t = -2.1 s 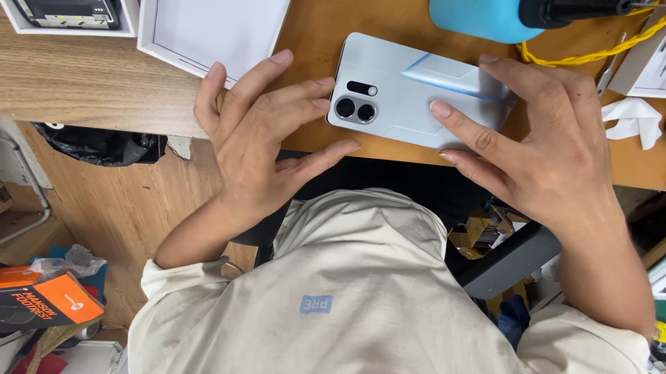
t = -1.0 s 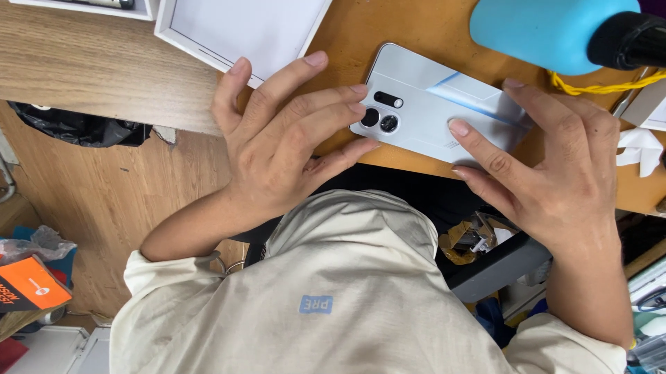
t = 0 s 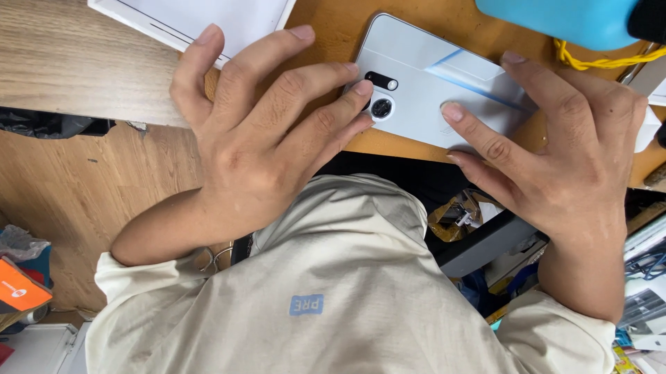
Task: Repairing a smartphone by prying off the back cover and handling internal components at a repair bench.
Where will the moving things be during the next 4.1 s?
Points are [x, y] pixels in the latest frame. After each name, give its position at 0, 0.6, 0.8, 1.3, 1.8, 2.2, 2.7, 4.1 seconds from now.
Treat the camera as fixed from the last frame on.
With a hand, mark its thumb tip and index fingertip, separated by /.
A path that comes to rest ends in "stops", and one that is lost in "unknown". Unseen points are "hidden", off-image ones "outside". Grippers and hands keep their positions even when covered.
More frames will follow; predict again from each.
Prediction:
silver-blue phone back cover: [437, 90] [438, 87] [440, 88] [438, 85] [433, 77] [434, 77] [437, 80] [509, 50]
left hand: [372, 110]/[361, 90] [373, 82]/[373, 100] [378, 103]/[374, 84] [369, 99]/[365, 96] [364, 73]/[352, 99] [361, 77]/[359, 93] [358, 94]/[364, 107] [236, 35]/[240, 44]
right hand: [448, 150]/[449, 106] [453, 151]/[446, 108] [452, 153]/[445, 109] [459, 162]/[449, 108] [460, 154]/[452, 103] [452, 148]/[446, 102] [453, 142]/[447, 101] [580, 97]/[556, 64]

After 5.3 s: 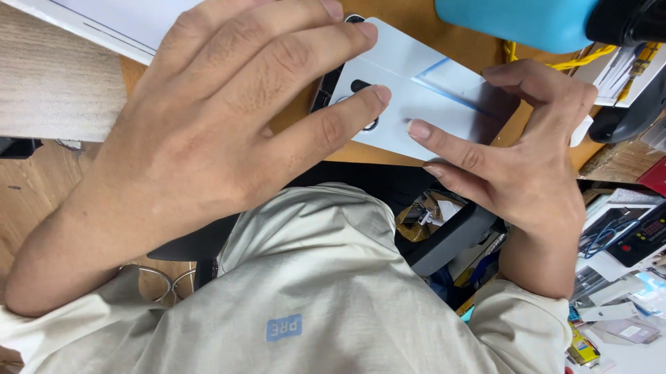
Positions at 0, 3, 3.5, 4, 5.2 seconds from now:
silver-blue phone back cover: [421, 96] [400, 111] [401, 107] [427, 81] [418, 86]
right hand: [425, 158]/[421, 119] [417, 155]/[408, 126] [432, 173]/[416, 122] [485, 142]/[440, 79] [470, 155]/[424, 84]

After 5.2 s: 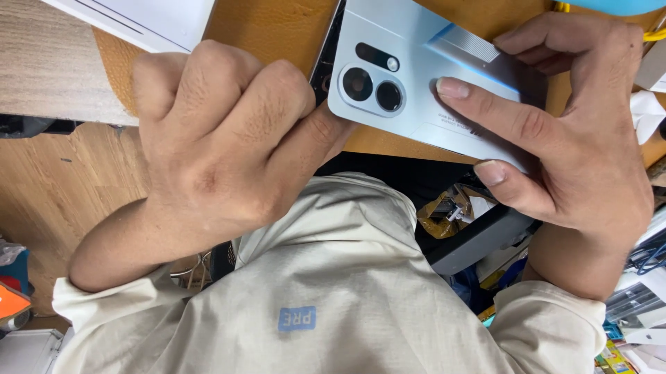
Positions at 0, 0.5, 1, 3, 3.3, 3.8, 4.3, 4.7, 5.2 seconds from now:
silver-blue phone back cover: [437, 83] [438, 82] [438, 82] [535, 60] [536, 60] [530, 62] [449, 91] [436, 95] [437, 103]
left hand: [313, 64]/[312, 117] [318, 61]/[307, 124] [332, 75]/[308, 114] [400, 17]/[364, 15] [423, 32]/[382, 42] [434, 49]/[388, 12] [358, 35]/[320, 70] [325, 118]/[357, 133] [294, 146]/[342, 129]
right hand: [492, 165]/[446, 80] [493, 166]/[445, 82] [488, 161]/[445, 83] [607, 106]/[556, 51] [600, 113]/[544, 45] [599, 121]/[544, 35] [531, 169]/[490, 105] [499, 171]/[478, 97] [456, 171]/[458, 111]

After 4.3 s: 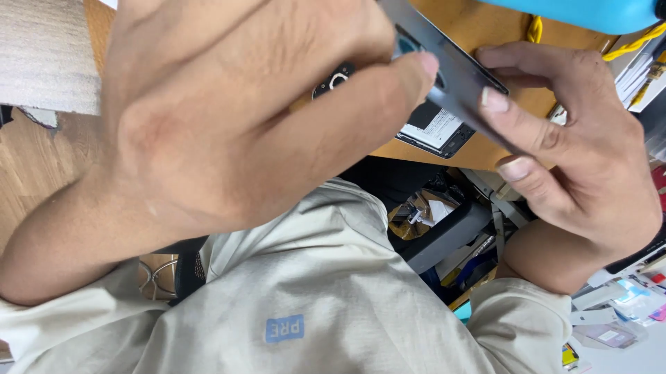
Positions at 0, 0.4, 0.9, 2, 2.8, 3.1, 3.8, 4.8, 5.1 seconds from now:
silver-blue phone back cover: [458, 78] [446, 82] [444, 90] [463, 77] [430, 78] [422, 77] [421, 78] [411, 85] [411, 85]
left hand: [389, 14]/[345, 48] [372, 87]/[389, 108] [331, 118]/[366, 108] [312, 116]/[301, 28] [354, 116]/[345, 52] [348, 116]/[336, 57] [353, 116]/[342, 66] [355, 112]/[355, 110] [358, 111]/[357, 107]
right hand: [518, 155]/[484, 97] [488, 159]/[468, 91] [447, 162]/[450, 105] [489, 167]/[491, 86] [423, 159]/[429, 106] [425, 160]/[425, 102] [420, 154]/[421, 102] [413, 157]/[412, 108] [409, 154]/[411, 110]

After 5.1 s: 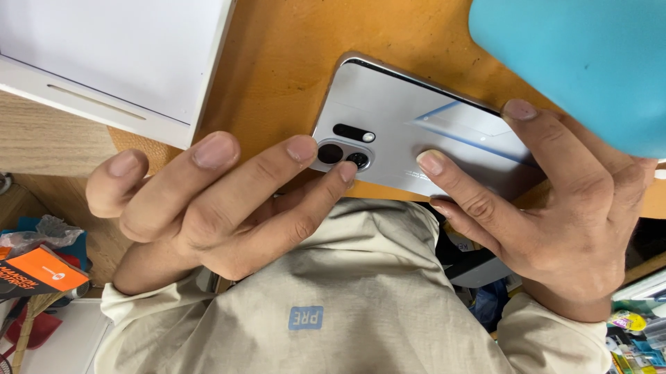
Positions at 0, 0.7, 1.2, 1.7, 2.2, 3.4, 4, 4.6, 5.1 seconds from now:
silver-blue phone back cover: [418, 135] [424, 133] [421, 134] [423, 135] [423, 133] [435, 166] [454, 145] [438, 150] [436, 150]
left hand: [340, 181]/[348, 168] [351, 181]/[355, 173] [344, 183]/[324, 155] [314, 159]/[347, 154] [339, 186]/[336, 133] [364, 140]/[321, 112] [315, 152]/[303, 169] [307, 136]/[310, 180] [311, 143]/[317, 172]
right hand: [427, 196]/[428, 153] [435, 198]/[434, 148] [443, 222]/[433, 146] [437, 204]/[434, 143] [429, 200]/[427, 145] [476, 272]/[461, 151] [515, 260]/[486, 137] [526, 259]/[471, 133] [525, 259]/[468, 132]

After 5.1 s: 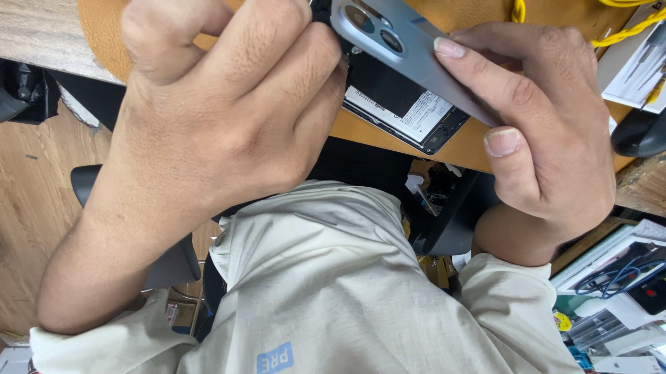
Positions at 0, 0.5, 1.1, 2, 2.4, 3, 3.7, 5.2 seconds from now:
silver-blue phone back cover: [421, 52] [413, 56] [408, 73] [481, 41] [486, 41] [484, 44] [463, 47] [463, 74]
left hand: [308, 20]/[306, 76] [286, 40]/[287, 83] outside outside outside outside [412, 366]/[407, 354] [372, 242]/[377, 243]
right hand: [505, 137]/[446, 48] [494, 139]/[441, 50] [466, 159]/[430, 68] [551, 100]/[522, 47] [559, 98]/[527, 43] [555, 99]/[524, 49] [550, 111]/[501, 80] [521, 151]/[498, 78]

